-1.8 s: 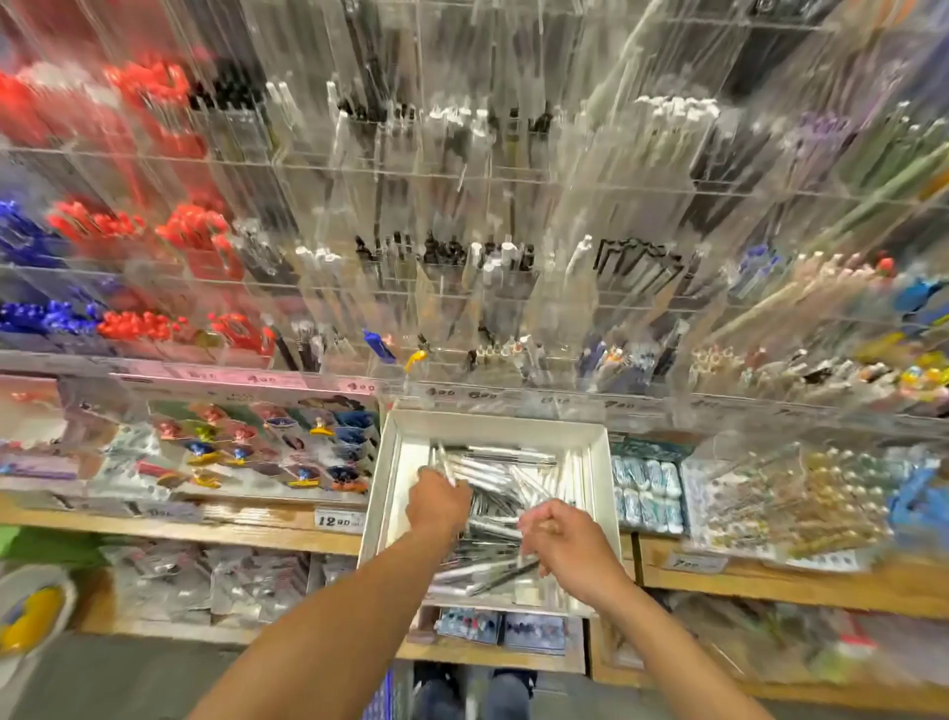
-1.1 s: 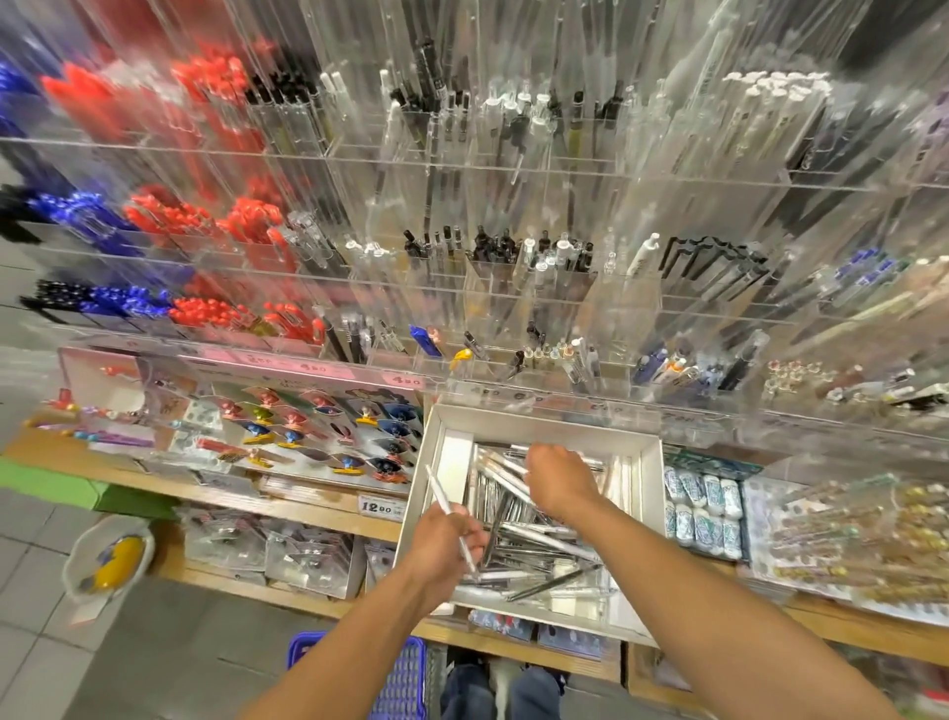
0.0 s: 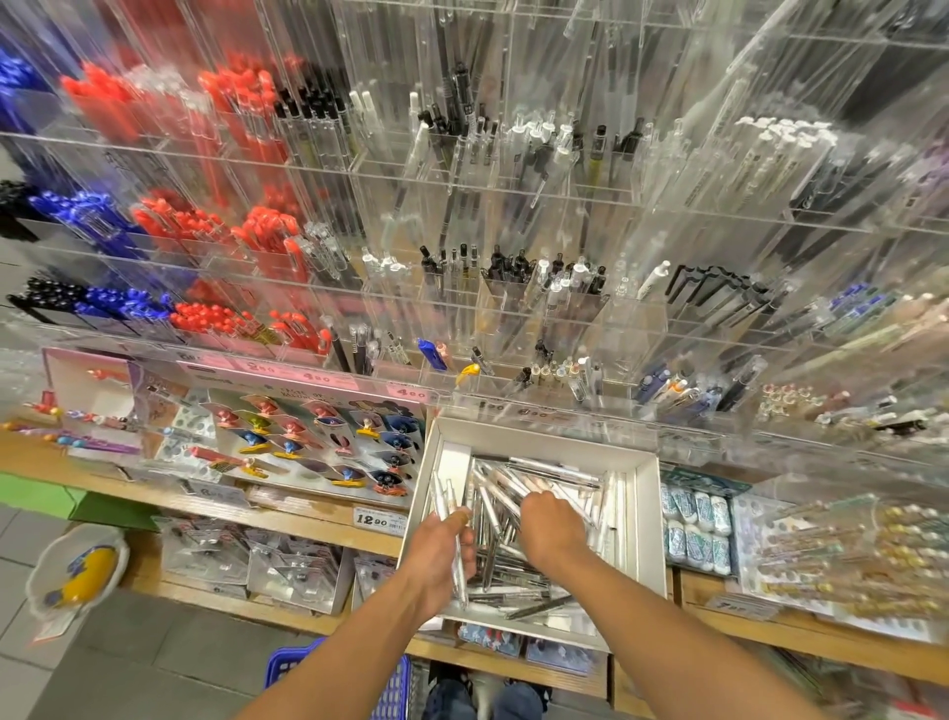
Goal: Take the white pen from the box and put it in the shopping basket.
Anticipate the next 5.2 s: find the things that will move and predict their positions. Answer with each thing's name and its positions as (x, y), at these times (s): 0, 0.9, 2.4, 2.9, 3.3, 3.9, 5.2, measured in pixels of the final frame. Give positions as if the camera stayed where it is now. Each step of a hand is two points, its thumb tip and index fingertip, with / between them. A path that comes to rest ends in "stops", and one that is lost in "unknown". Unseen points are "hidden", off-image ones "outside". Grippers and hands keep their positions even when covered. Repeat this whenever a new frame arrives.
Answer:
bunch of white pens: (451, 534) (462, 540) (461, 541) (475, 538) (477, 539) (477, 543) (467, 538)
left hand: (464, 516)/(469, 518) (486, 510)/(485, 526) (481, 507)/(485, 526) (506, 506)/(511, 522) (499, 506)/(507, 518) (496, 518)/(504, 519) (489, 511)/(497, 514)
right hand: (547, 528)/(535, 524) (486, 560)/(492, 572) (566, 527)/(571, 528) (508, 518)/(511, 507) (536, 516)/(535, 525) (577, 556)/(583, 555) (585, 538)/(592, 561)

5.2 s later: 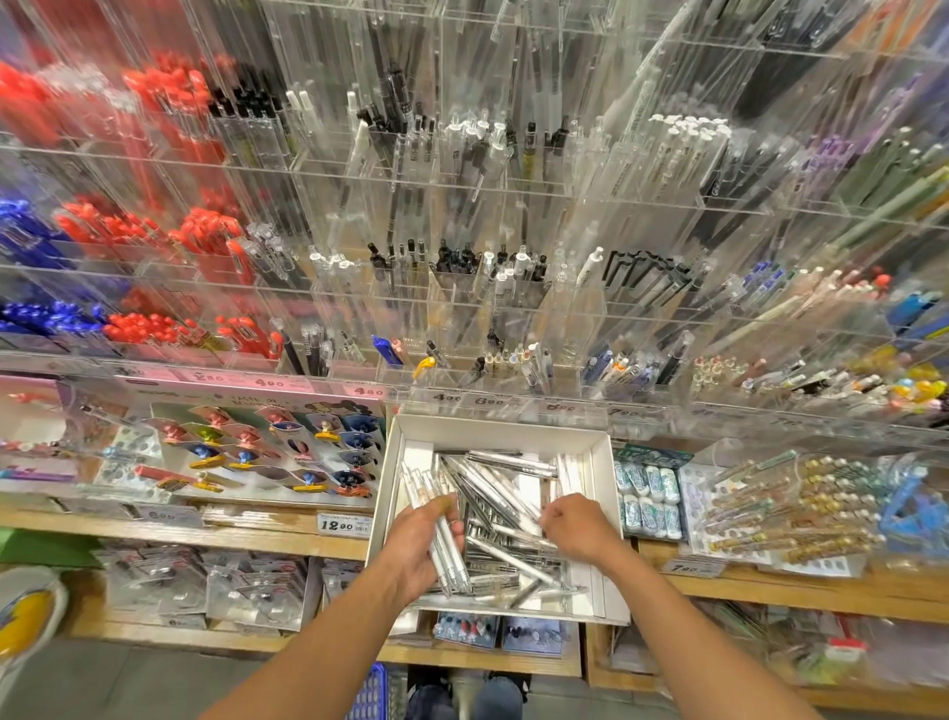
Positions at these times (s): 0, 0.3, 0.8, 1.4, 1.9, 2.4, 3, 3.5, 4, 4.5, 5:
left hand: (454, 502)/(462, 504) (473, 490)/(478, 502) (461, 506)/(467, 511) (464, 511)/(470, 513) (485, 505)/(468, 502) (453, 527)/(458, 523) (483, 514)/(482, 518) (460, 519)/(458, 516) (454, 513)/(457, 513) (491, 540)/(489, 514) (484, 527)/(477, 517)
right hand: (548, 518)/(555, 539) (510, 542)/(507, 540) (536, 502)/(527, 494) (549, 530)/(541, 517) (491, 566)/(496, 583) (538, 567)/(524, 546) (473, 547)/(477, 533) (543, 521)/(530, 512) (532, 490)/(533, 492) (483, 493)/(492, 479) (565, 572)/(560, 578)

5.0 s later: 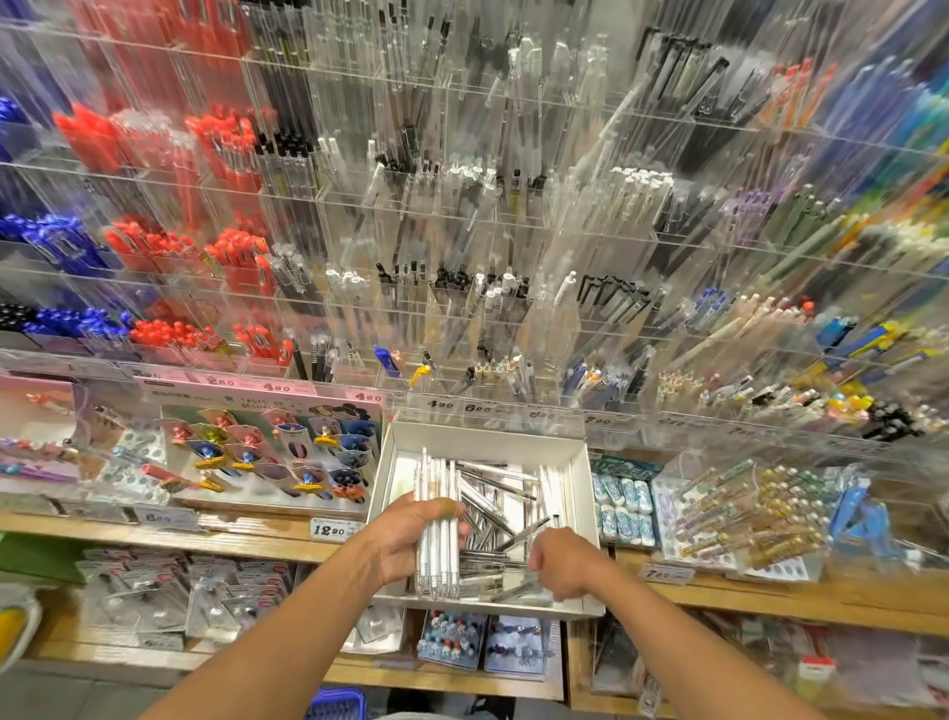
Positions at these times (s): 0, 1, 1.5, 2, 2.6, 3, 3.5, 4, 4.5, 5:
bunch of white pens: (437, 526) (415, 531) (372, 559) outside outside outside outside outside outside outside
single white pen: hidden (546, 580) (494, 534) (397, 677) outside outside outside outside outside outside
left hand: (471, 520)/(464, 514) (440, 520)/(444, 520) (397, 541)/(401, 540) outside outside outside outside outside outside outside
right hand: (546, 570)/(541, 578) (545, 571)/(543, 578) (482, 514)/(474, 514) (370, 654)/(373, 675) outside outside outside outside outside outside

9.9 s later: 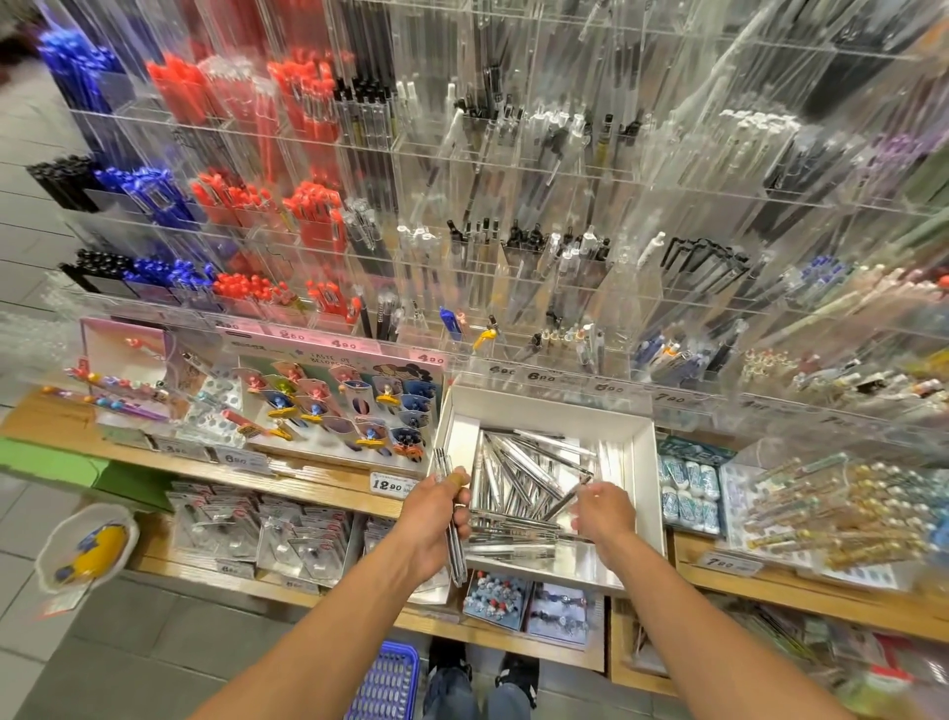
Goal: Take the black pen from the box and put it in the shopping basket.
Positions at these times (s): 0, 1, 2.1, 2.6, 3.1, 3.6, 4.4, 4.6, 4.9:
bunch of black pens: (449, 518) (444, 505) (464, 511) (452, 513) (478, 496) (462, 495) (475, 492) stops
left hand: (462, 477)/(468, 480) (462, 462)/(464, 470) (474, 466)/(480, 474) (468, 476)/(476, 477) (533, 480)/(517, 471) (492, 470)/(492, 474) (512, 473)/(498, 461) (524, 447)/(517, 452) (527, 475)/(526, 476)
right hand: (586, 493)/(574, 497) (525, 524)/(524, 517) (540, 528)/(537, 518) (541, 524)/(551, 532) (524, 447)/(532, 465) (577, 550)/(575, 551) (543, 459)/(544, 458) (517, 437)/(514, 437) (501, 440)/(505, 438)

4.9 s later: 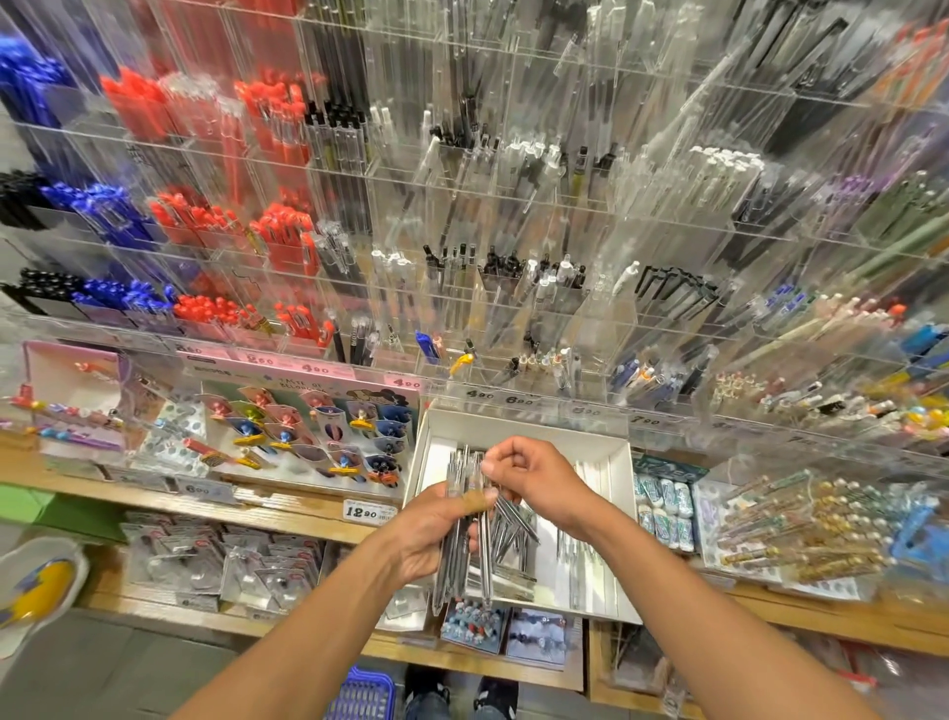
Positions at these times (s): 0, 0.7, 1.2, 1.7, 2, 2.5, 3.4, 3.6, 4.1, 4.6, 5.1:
bunch of black pens: (460, 526) (432, 536) (454, 519) (431, 529) (432, 526) (456, 524) (438, 528) (438, 531) (440, 531) (441, 536) (448, 533)
left hand: (507, 506)/(505, 505) (467, 507)/(462, 506) (503, 509)/(489, 494) (461, 497)/(456, 500) (453, 493)/(456, 496) (489, 483)/(481, 498) (461, 507)/(450, 502) (460, 509)/(449, 503) (461, 504)/(449, 502) (461, 511)/(447, 507) (479, 499)/(452, 504)
right hand: (480, 468)/(484, 465) (511, 542)/(513, 549) (481, 473)/(493, 481) (526, 533)/(531, 547) (523, 543)/(537, 556) (470, 542)/(478, 537) (521, 529)/(511, 493) (521, 531)/(510, 507) (509, 532)/(513, 536) (504, 540)/(496, 530) (484, 533)/(492, 547)

